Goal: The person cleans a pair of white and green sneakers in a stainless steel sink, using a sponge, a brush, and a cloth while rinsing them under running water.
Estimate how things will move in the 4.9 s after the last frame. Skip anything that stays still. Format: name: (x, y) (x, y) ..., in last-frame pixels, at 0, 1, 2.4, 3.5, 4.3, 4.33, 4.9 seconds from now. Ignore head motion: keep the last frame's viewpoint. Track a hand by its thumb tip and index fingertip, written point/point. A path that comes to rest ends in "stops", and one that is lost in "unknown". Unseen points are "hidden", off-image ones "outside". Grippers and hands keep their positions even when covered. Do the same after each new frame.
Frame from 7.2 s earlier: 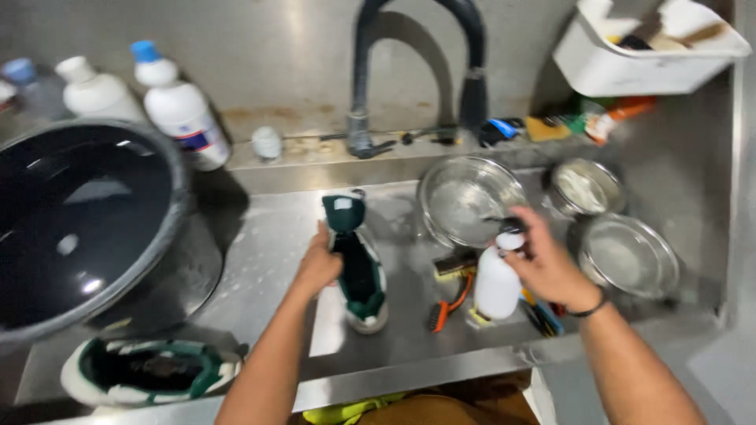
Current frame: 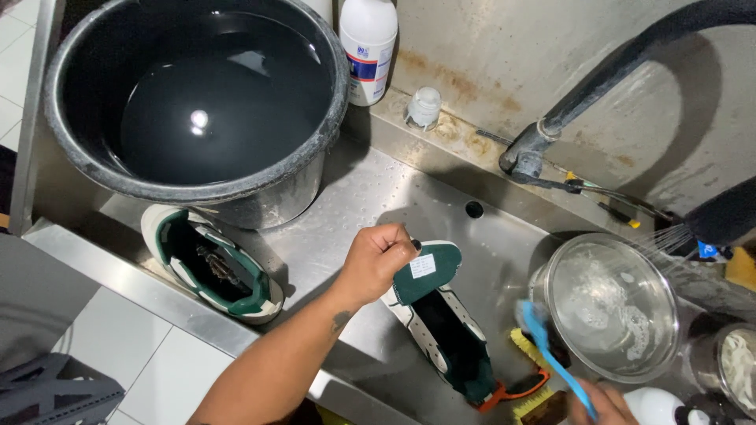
white and green sneaker: (442, 331) (408, 299) (429, 303) (428, 306) (442, 315) (442, 310) (437, 302)
blue scrub brush: (553, 358) (612, 322) hidden hidden (471, 324) (476, 320) hidden
left hand: (413, 248)/(399, 261) (380, 210)/(379, 206) (384, 290)/(415, 258) (379, 292)/(408, 255) (383, 292)/(411, 254) (384, 289)/(411, 253) (388, 294)/(408, 259)
right hand: (586, 406)/(570, 383) (612, 363)/(613, 348) (426, 301)/(428, 298) (432, 328)/(425, 317) (506, 355)/(501, 361) (495, 348)/(491, 352) (460, 336)/(446, 332)

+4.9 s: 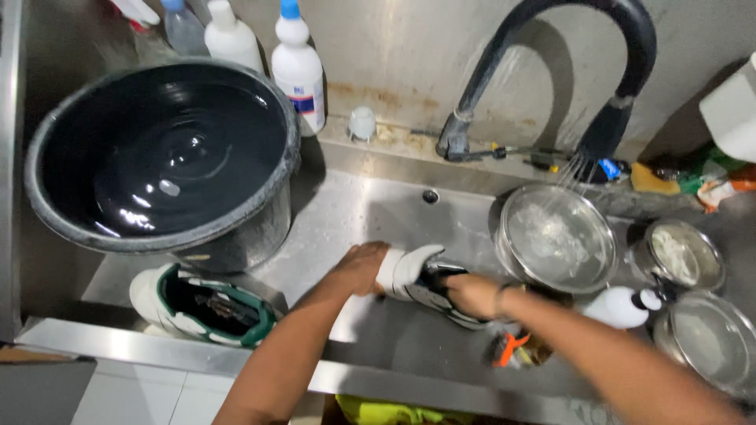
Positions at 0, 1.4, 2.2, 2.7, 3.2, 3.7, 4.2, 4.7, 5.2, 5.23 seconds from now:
white and green sneaker: (425, 281) (430, 285) (419, 281) (423, 276) (418, 278) (433, 291) (440, 295) (438, 294) stops
blue scrub brush: hidden hidden (412, 272) (412, 275) (401, 270) (432, 297) (448, 290) (455, 304) (441, 291) (435, 290)
left hand: (382, 289)/(389, 253) (387, 289)/(392, 245) (383, 287)/(404, 247) (387, 290)/(405, 237) (387, 288)/(410, 237) (397, 304)/(415, 250) (401, 303)/(423, 255) (399, 303)/(418, 256) (401, 306)/(423, 260) (400, 307)/(421, 261)
right hand: (452, 299)/(441, 302) (460, 298)/(452, 294) (432, 278)/(419, 280) (453, 291)/(445, 295) (413, 280)/(404, 277) (456, 297)/(444, 299) (478, 305)/(467, 308) (464, 308)/(452, 311) stops

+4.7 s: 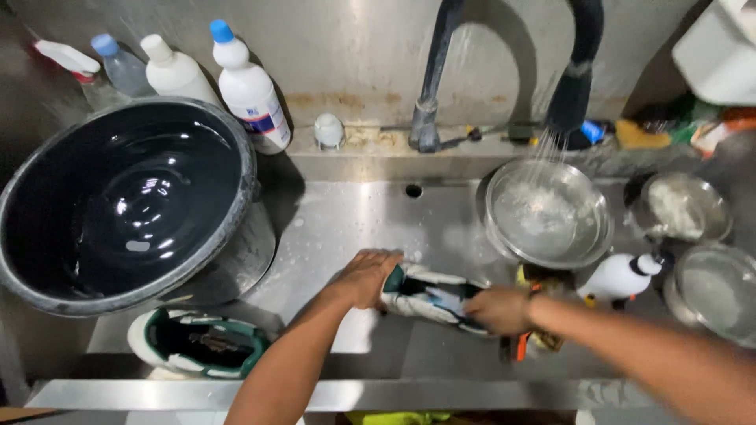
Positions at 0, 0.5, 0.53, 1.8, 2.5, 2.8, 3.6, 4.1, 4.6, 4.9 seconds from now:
white and green sneaker: (425, 295) (423, 299) (422, 295) (401, 270) (420, 287) (418, 291) (418, 288) stops
blue scrub brush: (446, 300) (430, 289) (425, 289) (515, 239) (419, 258) (407, 265) (420, 249) (415, 233) (412, 265) (410, 270)
left hand: (386, 311)/(400, 259) (389, 313)/(406, 262) (388, 314)/(405, 263) (364, 318)/(347, 260) (405, 278)/(381, 235) (410, 287)/(398, 251) (399, 282)/(399, 250) (398, 284)/(396, 251) (403, 280)/(407, 243) (398, 287)/(397, 250)
right hand: (455, 303)/(444, 307) (458, 299)/(447, 302) (458, 301)/(448, 305) (556, 259)/(534, 252) (444, 301)/(434, 281) (423, 273)/(423, 265) (435, 279)/(430, 266) (427, 273)/(429, 270) (434, 289)/(437, 288) (425, 289)/(425, 280)

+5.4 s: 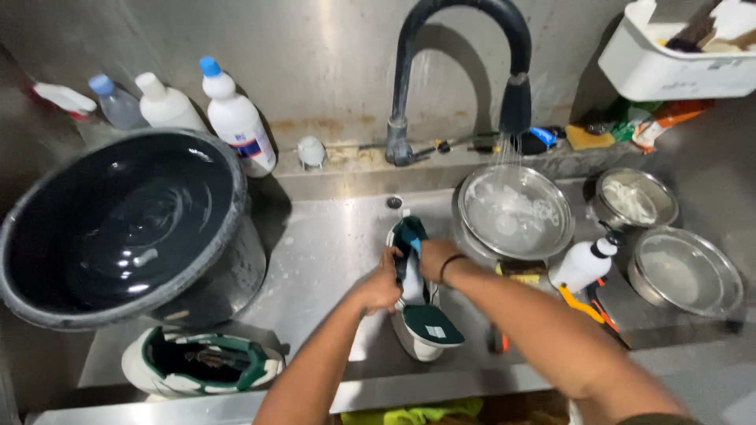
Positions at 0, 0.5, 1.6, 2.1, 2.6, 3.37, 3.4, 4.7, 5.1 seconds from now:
white and green sneaker: (416, 289) (415, 281) (418, 276) (423, 284) (419, 283) (417, 286) (422, 288) (366, 263) (369, 263)
blue scrub brush: (415, 244) (404, 277) (420, 282) (417, 241) (407, 274) (413, 279) (417, 260) (408, 278) (384, 290)
left hand: (396, 293)/(402, 257) (397, 282)/(394, 254) (403, 277)/(397, 243) (411, 292)/(406, 254) (403, 290)/(394, 250) (407, 285)/(398, 250) (408, 287)/(396, 249) (371, 269)/(366, 241) (375, 278)/(371, 247)
right hand: (423, 267)/(427, 266) (417, 303)/(417, 305) (438, 305)/(442, 302) (418, 253)/(427, 254) (425, 274)/(433, 278) (433, 288)/(437, 293) (428, 275)/(435, 282) (450, 290)/(434, 287) (394, 290)/(391, 282)

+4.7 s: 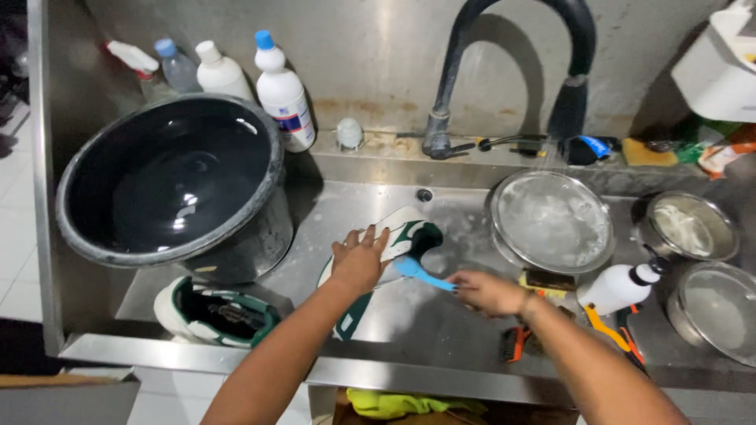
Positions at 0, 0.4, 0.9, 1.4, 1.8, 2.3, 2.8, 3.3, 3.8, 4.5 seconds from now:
white and green sneaker: (384, 254) (386, 254) (392, 253) (396, 256) (398, 260) (401, 261) (400, 260) (396, 252) (400, 259) (401, 260)
blue scrub brush: (423, 275) (399, 283) (397, 282) (401, 290) (404, 295) (421, 283) (440, 262) (396, 280) (406, 291) (424, 290)
left hand: (387, 260)/(387, 232) (391, 270)/(391, 239) (390, 269)/(393, 239) (400, 276)/(400, 243) (395, 283)/(400, 251) (402, 283)/(403, 249) (402, 280)/(399, 252) (392, 262)/(390, 240) (404, 275)/(401, 248) (401, 282)/(401, 252)
right hand: (463, 294)/(448, 289) (408, 285)/(406, 277) (389, 281)/(393, 283) (419, 284)/(418, 294) (407, 293)/(409, 298) (433, 289)/(436, 295) (465, 261)/(467, 272) (402, 278)/(408, 281) (426, 301)/(435, 307) (449, 294)/(450, 296)

